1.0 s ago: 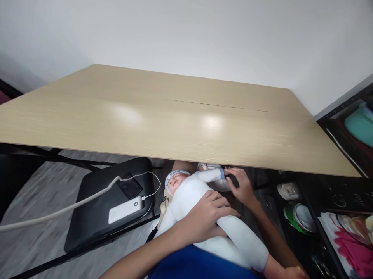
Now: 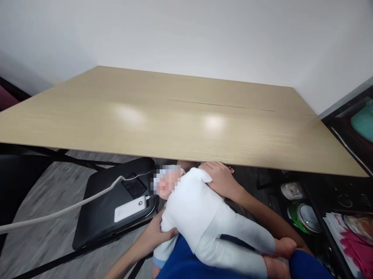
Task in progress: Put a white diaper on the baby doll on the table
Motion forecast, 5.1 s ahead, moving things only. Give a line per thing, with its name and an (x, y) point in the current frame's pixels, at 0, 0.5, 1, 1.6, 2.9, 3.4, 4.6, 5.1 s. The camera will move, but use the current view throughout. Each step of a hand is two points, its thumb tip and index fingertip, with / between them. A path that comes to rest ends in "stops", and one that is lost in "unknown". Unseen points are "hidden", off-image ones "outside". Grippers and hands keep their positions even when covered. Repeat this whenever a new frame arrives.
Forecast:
baby doll in white outfit: (199, 213) (223, 199) (222, 151) (215, 130) (211, 103) (211, 100) (213, 96) (213, 96)
white diaper: (214, 169) (214, 169) (214, 169) (214, 169) (214, 169) (214, 169) (214, 169) (216, 183)
left hand: (179, 227)/(178, 204) (180, 198)/(191, 170) (200, 142)/(200, 130) (194, 119)/(191, 114) (187, 100)/(185, 94) (182, 100)/(181, 95) (201, 179)/(202, 180) unknown
right hand: (206, 175)/(199, 173) (238, 158)/(233, 152) (245, 139)/(244, 134) (234, 123)/(234, 120) (234, 106)/(237, 103) (238, 106)/(239, 102) (235, 171)/(231, 177) (217, 175)/(221, 180)

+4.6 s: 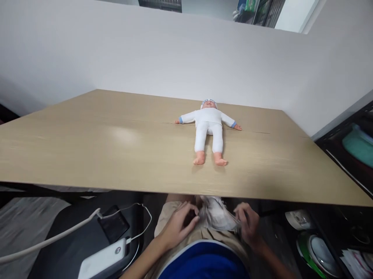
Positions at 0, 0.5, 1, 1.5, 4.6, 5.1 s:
baby doll in white outfit: (209, 122) (209, 122) (209, 122) (209, 122) (214, 113) (215, 113)
white diaper: (217, 215) (215, 220) (226, 269) (216, 218) hidden (205, 147)
right hand: (237, 207)/(232, 213) (216, 211)/(221, 214) outside (226, 210)/(228, 208) unknown

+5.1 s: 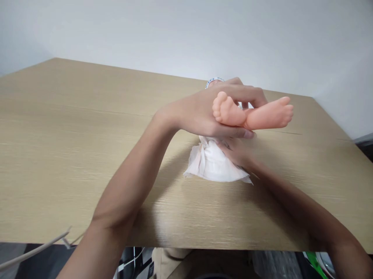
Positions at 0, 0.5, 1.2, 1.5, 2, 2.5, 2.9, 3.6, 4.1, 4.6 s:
baby doll in white outfit: (236, 109) (226, 110) (224, 122) (222, 121) stops
white diaper: (216, 159) (221, 163) (221, 163) (221, 163) (221, 163) (221, 163) (221, 156) (222, 125) (219, 125) (218, 125)
left hand: (251, 137)/(259, 124) (249, 155)/(254, 147) (203, 170)/(209, 164) (185, 168)/(204, 168) (186, 169)/(209, 168) (204, 184)/(208, 167) (204, 163)/(206, 162) (214, 105)/(209, 112) (214, 102)/(208, 113) (211, 103)/(206, 114)
right hand: (220, 143)/(217, 136) (240, 151)/(249, 134) (254, 163)/(241, 158) (249, 165)/(235, 163) (249, 164)/(234, 164) (248, 173)/(235, 165) (239, 166)/(232, 163) (237, 112)/(237, 119) (231, 112)/(226, 117) (243, 107)/(241, 104)

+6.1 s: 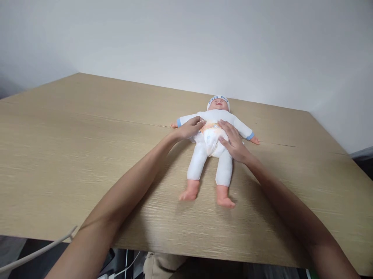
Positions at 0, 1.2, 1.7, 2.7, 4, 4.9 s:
white diaper: (212, 140) (218, 154) (218, 156) (215, 158) (219, 155) (215, 152)
left hand: (208, 122)/(201, 128) (235, 148)/(232, 138) (236, 150)/(231, 138) (234, 149)/(230, 139) (234, 148)/(231, 129) (187, 144)/(182, 144)
right hand: (219, 138)/(216, 123) (240, 153)/(243, 154) (240, 151)/(246, 157) (231, 139)/(234, 146) (236, 154)/(228, 140) (202, 132)/(200, 123)

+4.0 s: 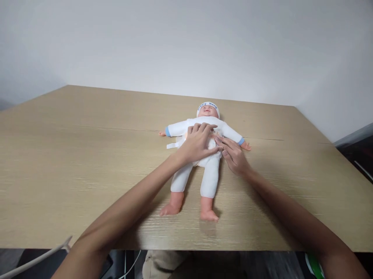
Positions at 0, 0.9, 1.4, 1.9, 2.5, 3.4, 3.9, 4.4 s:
white diaper: (206, 153) (205, 151) (203, 152) (202, 152) (203, 149) (203, 150) (203, 151) (199, 149)
left hand: (219, 146)/(216, 128) (177, 147)/(172, 146) (176, 140)/(173, 138) (184, 132)/(180, 131) (198, 131)/(195, 128) (191, 136)/(193, 135) (190, 140)/(194, 139) (189, 144)/(198, 137)
right hand: (223, 151)/(214, 139) (190, 133)/(188, 125) (188, 139)/(178, 146) (184, 135)/(189, 142) (194, 123)/(201, 135) (193, 132)/(200, 135) (196, 135)/(201, 132) (199, 155)/(196, 154)

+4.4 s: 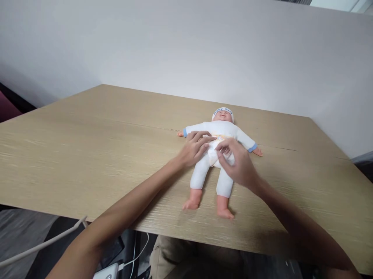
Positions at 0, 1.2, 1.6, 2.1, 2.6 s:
left hand: (208, 144)/(215, 139) (213, 166)/(210, 166) (213, 167)/(207, 167) (210, 162)/(199, 153) (212, 163)/(205, 158)
right hand: (218, 155)/(216, 154) (222, 176)/(219, 169) (220, 179)/(220, 169) (227, 168)/(238, 164) (225, 169)/(229, 170)

